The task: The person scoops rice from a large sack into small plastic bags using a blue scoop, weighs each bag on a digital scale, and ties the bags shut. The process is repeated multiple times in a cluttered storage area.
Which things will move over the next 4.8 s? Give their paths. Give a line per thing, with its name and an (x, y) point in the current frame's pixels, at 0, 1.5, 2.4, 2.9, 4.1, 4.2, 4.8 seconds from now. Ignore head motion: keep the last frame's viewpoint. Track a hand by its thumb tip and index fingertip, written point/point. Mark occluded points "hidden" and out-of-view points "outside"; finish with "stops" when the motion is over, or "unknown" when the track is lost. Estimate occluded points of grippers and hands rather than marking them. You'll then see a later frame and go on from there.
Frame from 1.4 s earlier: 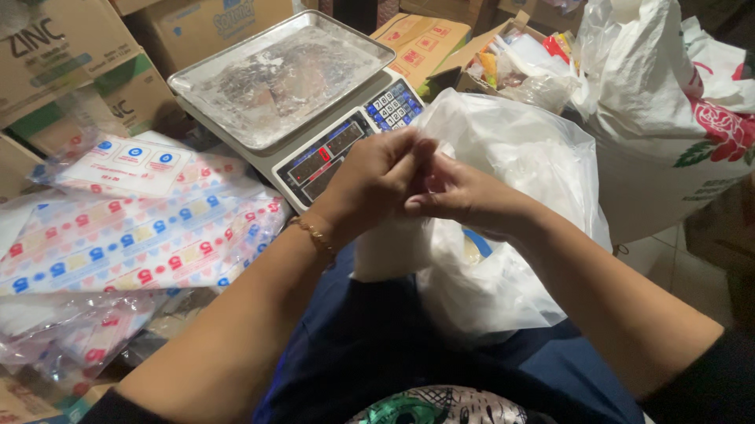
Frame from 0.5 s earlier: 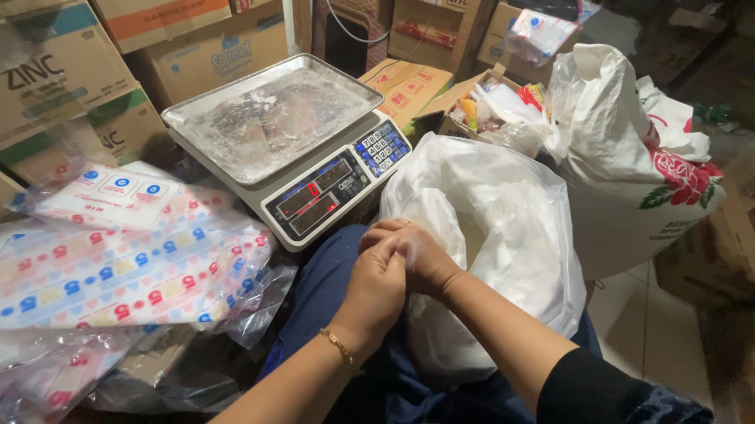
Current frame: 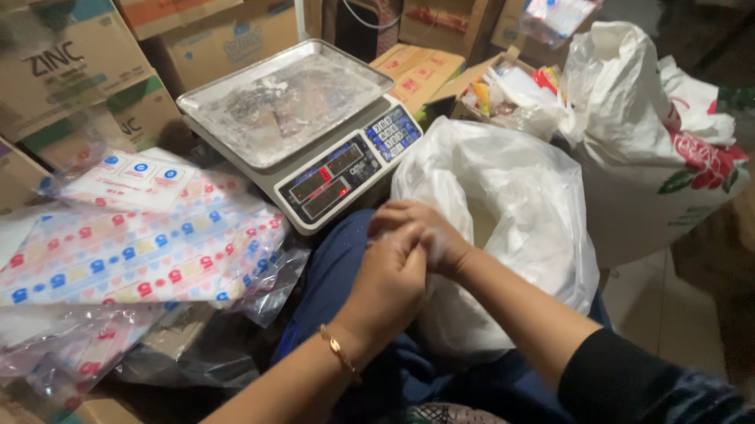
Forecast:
small plastic bag of rice: (422, 253) (364, 252) (366, 258) (363, 240) (411, 239) (398, 235) (369, 250)
left hand: (428, 237)/(435, 241) (406, 217)/(421, 223) (391, 199)/(389, 228) (391, 206)/(380, 201) (405, 163)/(402, 167) (397, 165)/(397, 170) (360, 185)/(359, 191)
right hand: (379, 251)/(379, 240) (375, 159)/(365, 166) (403, 214)/(401, 196) (429, 170)/(438, 208) (414, 166)/(418, 167) (412, 167)/(412, 161) (377, 193)/(386, 192)

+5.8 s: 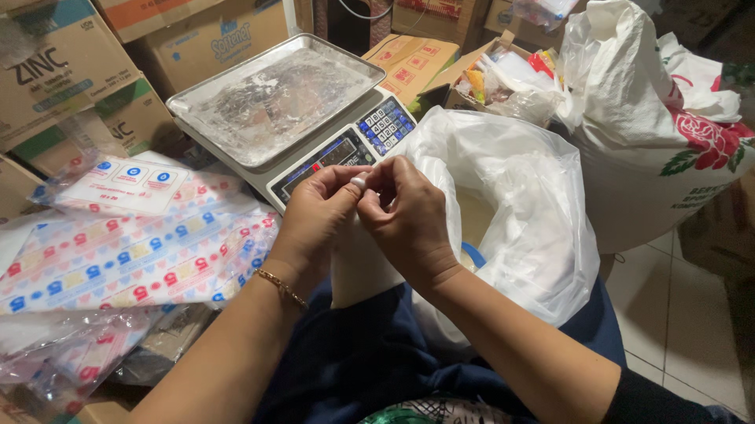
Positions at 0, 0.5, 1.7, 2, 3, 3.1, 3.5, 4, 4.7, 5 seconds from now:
left hand: (361, 180)/(372, 175) (364, 187)/(367, 185) (362, 185)/(361, 172) (364, 184)/(355, 168) (371, 193)/(376, 202) (370, 193)/(381, 206) (377, 206)/(375, 195) (386, 207)/(378, 189) (370, 203)/(369, 196) (367, 203)/(380, 193)
right hand: (365, 188)/(373, 180) (373, 195)/(381, 192) (381, 191)/(377, 182) (371, 197)/(385, 191) (379, 180)/(386, 198) (379, 179)/(374, 198) (380, 173)/(371, 186) (386, 177)/(389, 193) (384, 194)/(384, 203) (375, 185)/(378, 204)

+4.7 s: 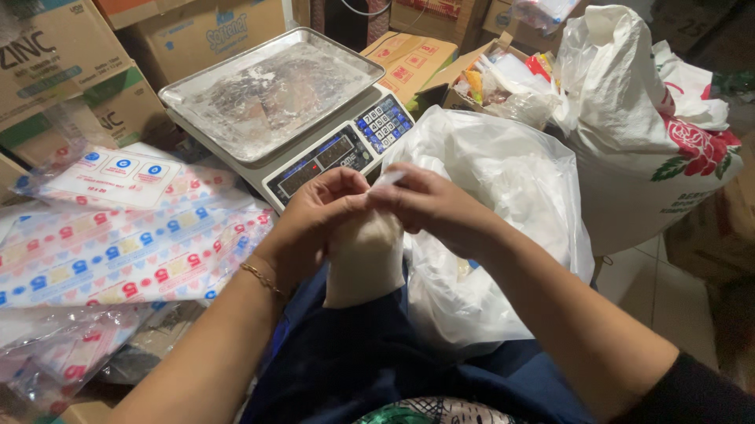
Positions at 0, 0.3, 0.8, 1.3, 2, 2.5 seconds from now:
left hand: (368, 201)/(367, 194) (366, 201)/(378, 191) (384, 207)/(378, 188) (377, 207)/(369, 197) (376, 214)/(373, 197) (376, 256)/(350, 220)
right hand: (382, 192)/(382, 201) (374, 183)/(376, 203) (390, 170)/(382, 185) (389, 172)/(398, 191) (396, 179)/(390, 195) (381, 239)/(380, 211)

